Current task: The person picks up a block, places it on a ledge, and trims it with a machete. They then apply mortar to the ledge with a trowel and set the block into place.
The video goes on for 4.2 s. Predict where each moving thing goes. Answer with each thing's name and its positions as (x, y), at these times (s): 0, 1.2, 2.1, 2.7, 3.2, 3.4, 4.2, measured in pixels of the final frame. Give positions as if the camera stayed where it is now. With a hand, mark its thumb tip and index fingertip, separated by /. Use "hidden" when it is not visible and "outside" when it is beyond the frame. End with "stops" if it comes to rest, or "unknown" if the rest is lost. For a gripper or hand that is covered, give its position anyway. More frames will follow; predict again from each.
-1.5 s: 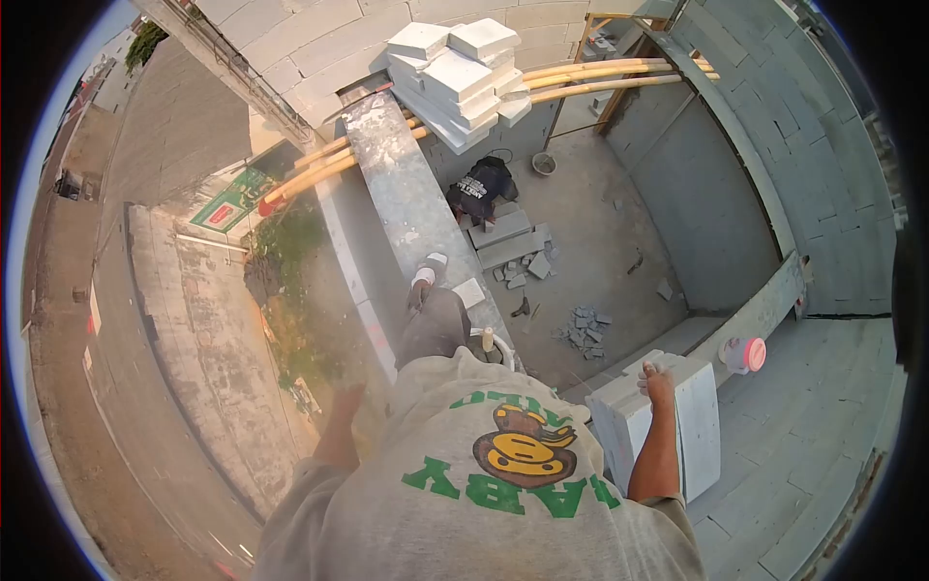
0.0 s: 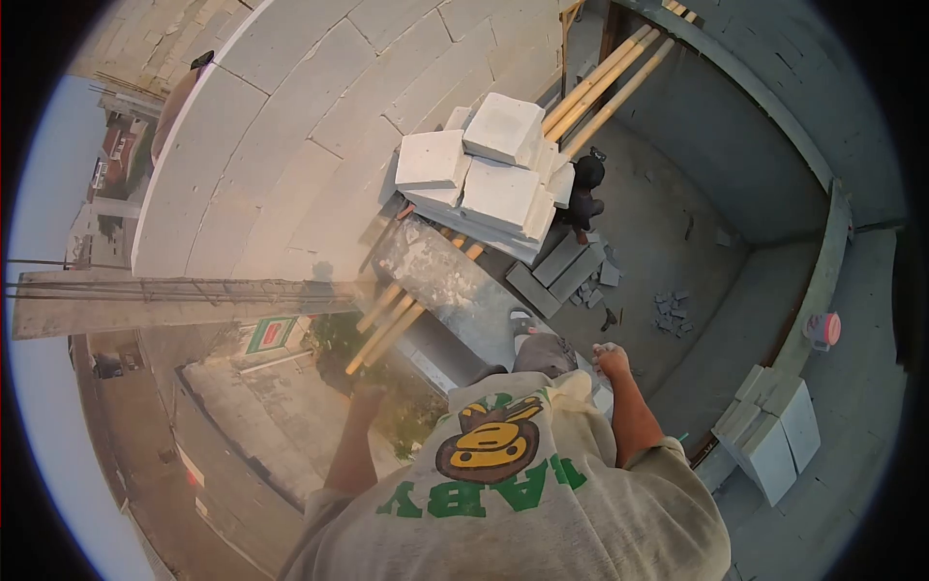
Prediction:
white square concrete block: (431, 160) (425, 138) (431, 172) (520, 275) (593, 502) (595, 556) (509, 551)
left hand: (383, 389)/(381, 387) (417, 141)/(414, 148) (416, 165)/(423, 180) (507, 232)/(501, 231) (597, 434)/(592, 421) (603, 456)/(609, 434) (682, 525)/(689, 511)
right hand: (595, 343)/(595, 352) (500, 381)/(498, 390) (447, 398)/(448, 409) (482, 446)/(472, 445) (564, 505)/(558, 486) (562, 525)/(550, 525) (481, 484)/(454, 490)

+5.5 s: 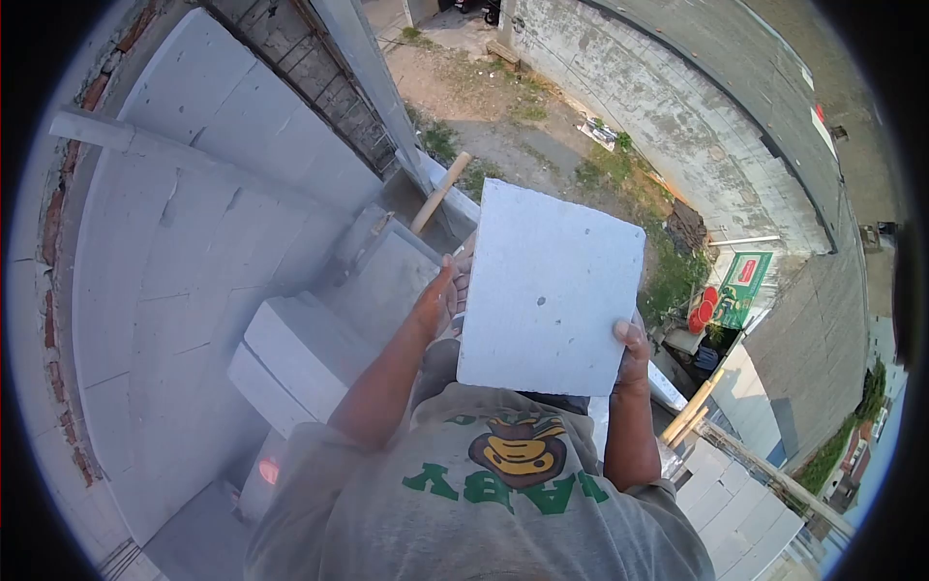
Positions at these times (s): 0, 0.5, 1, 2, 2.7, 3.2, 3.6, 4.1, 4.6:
white square concrete block: (549, 290) (389, 305) (423, 247) (495, 176) (460, 185) (467, 189) (467, 190) (467, 189) (477, 185)
left hand: (450, 257)/(481, 260) (397, 284)/(427, 285) (389, 251)/(413, 248) (375, 182)/(381, 192) (441, 251)/(445, 238) (438, 245)/(440, 232) stops
right hand: (621, 327)/(603, 286) (446, 287)/(437, 287) (415, 279)/(458, 233) (503, 192)/(534, 169) (469, 197)/(479, 181) (471, 192)/(482, 179) (473, 188)/(483, 178) (473, 188)/(484, 176) (483, 187)/(494, 171)

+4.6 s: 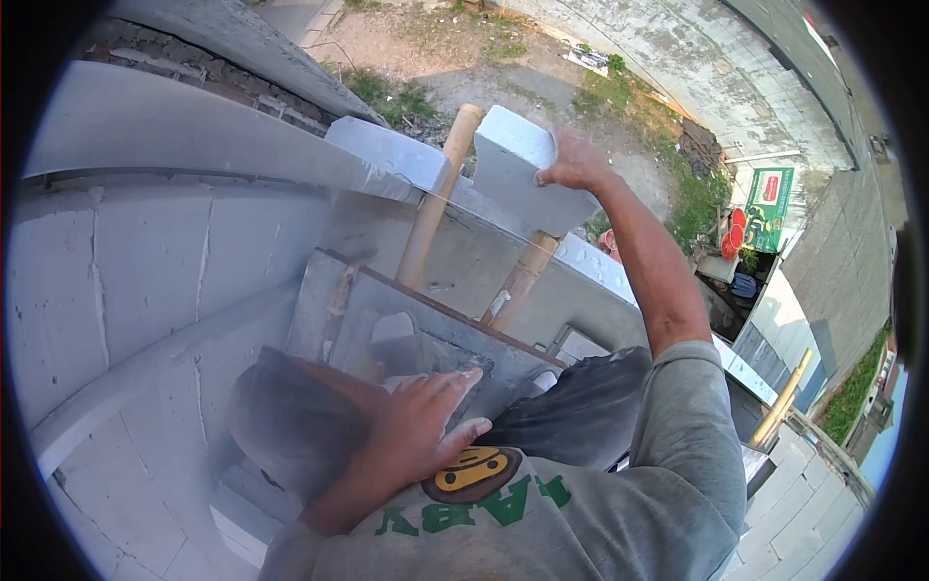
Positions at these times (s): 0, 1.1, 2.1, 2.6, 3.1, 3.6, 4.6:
white square concrete block: (525, 174) (487, 186) (485, 202) (490, 206) (487, 205) (479, 206) (488, 204)
left hand: (484, 429)/(473, 373) (482, 436)/(472, 379) (486, 423)/(477, 366) (493, 455)/(488, 398) (491, 456)/(486, 401) stops
right hand: (542, 179)/(556, 136) (506, 219)/(517, 178) (524, 245)/(524, 182) (523, 203)/(533, 176) (513, 206)/(531, 179) (502, 222)/(515, 178) (525, 211)/(523, 179)

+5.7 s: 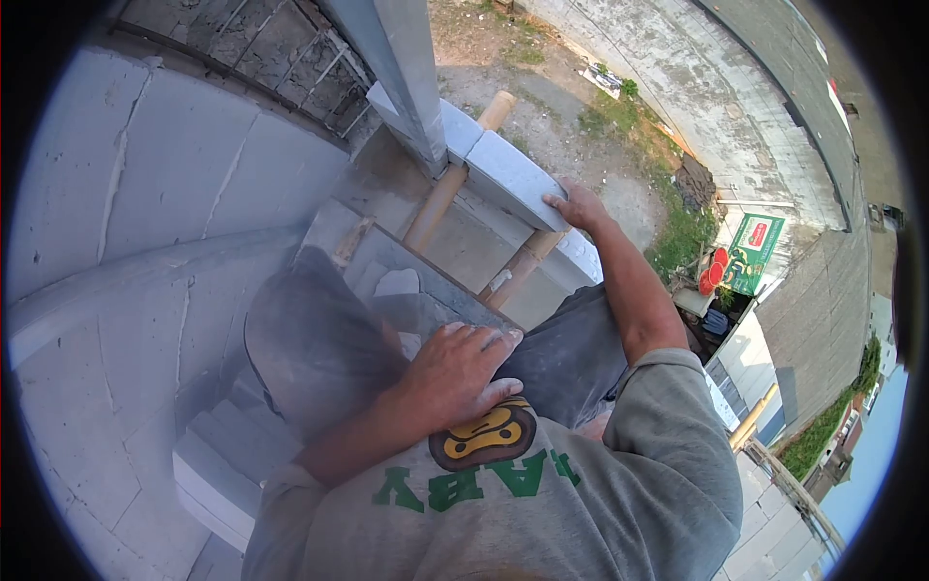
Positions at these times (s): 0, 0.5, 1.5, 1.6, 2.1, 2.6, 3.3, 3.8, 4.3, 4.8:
white square concrete block: (515, 182) (515, 181) (508, 173) (510, 170) (520, 178) (536, 175) (632, 171) (615, 255) (552, 244) (361, 338)
left hand: (516, 389)/(514, 333) (512, 387)/(508, 331) (511, 391)/(508, 335) (511, 372)/(507, 320) (530, 199)/(507, 177) (508, 172)/(490, 164) (529, 204)/(491, 191) (627, 249)/(584, 189) (534, 282)/(503, 186) (382, 383)/(295, 324)
right hand: (544, 201)/(555, 175) (542, 198)/(554, 172) (538, 216)/(551, 166) (540, 215)/(554, 164) (546, 222)/(559, 173) (535, 214)/(574, 172) (663, 204)/(686, 193) (679, 309)/(699, 282) (593, 378)/(593, 375) (627, 245)/(622, 238)

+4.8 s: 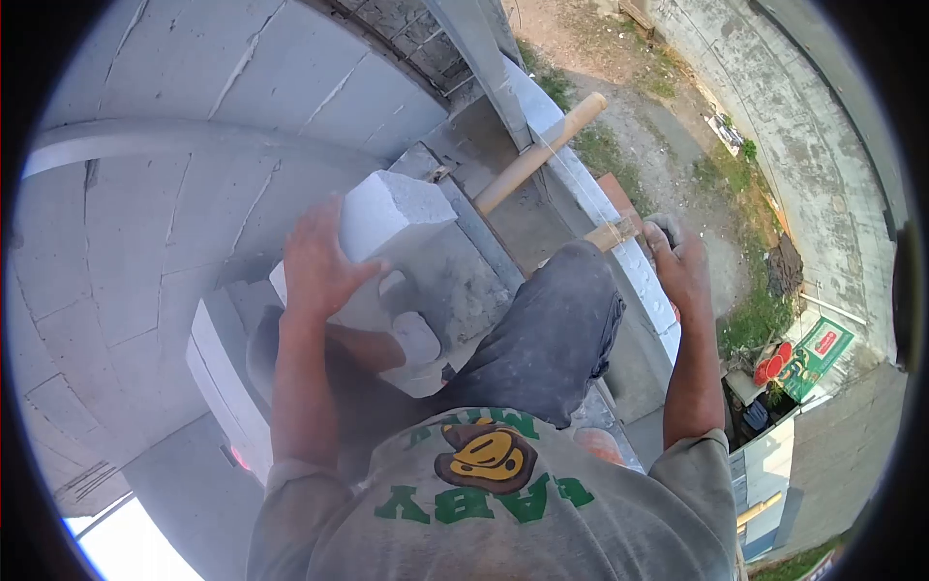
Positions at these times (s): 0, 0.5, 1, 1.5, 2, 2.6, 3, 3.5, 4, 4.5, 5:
white square concrete block: (380, 225) (378, 263) (384, 273) stops
long-bladed machete: (434, 177) (434, 177) (354, 231) (300, 220) (330, 238) (346, 239) (245, 226) (293, 234) (334, 245) (352, 241) (284, 236)
left hand: (382, 270)/(334, 196) (396, 282)/(349, 249) (411, 277)/(370, 243) stops
right hand: (648, 229)/(649, 226) (437, 180)/(437, 164) (418, 198)/(404, 191) (424, 222)/(417, 192) (434, 283)/(444, 257) (434, 264)/(455, 259) (363, 246)/(394, 265) (397, 252)/(426, 259) (427, 257)/(457, 265) (436, 263)/(464, 269) (399, 256)/(418, 269)

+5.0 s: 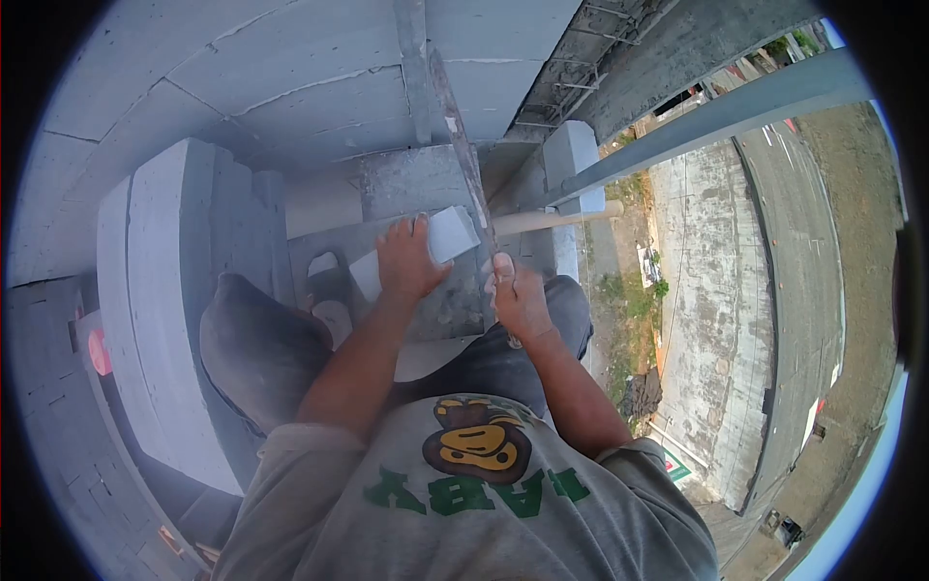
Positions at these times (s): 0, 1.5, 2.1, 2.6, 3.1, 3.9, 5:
long-bladed machete: (467, 167) (478, 215) (525, 201) (478, 218) (464, 220) (468, 211) (481, 236)
right hand: (511, 256)/(491, 269) (506, 264)/(511, 279) (511, 246)/(509, 264) (504, 269)/(509, 281) (490, 279)/(500, 268) (487, 277)/(500, 262) (493, 274)/(492, 286)

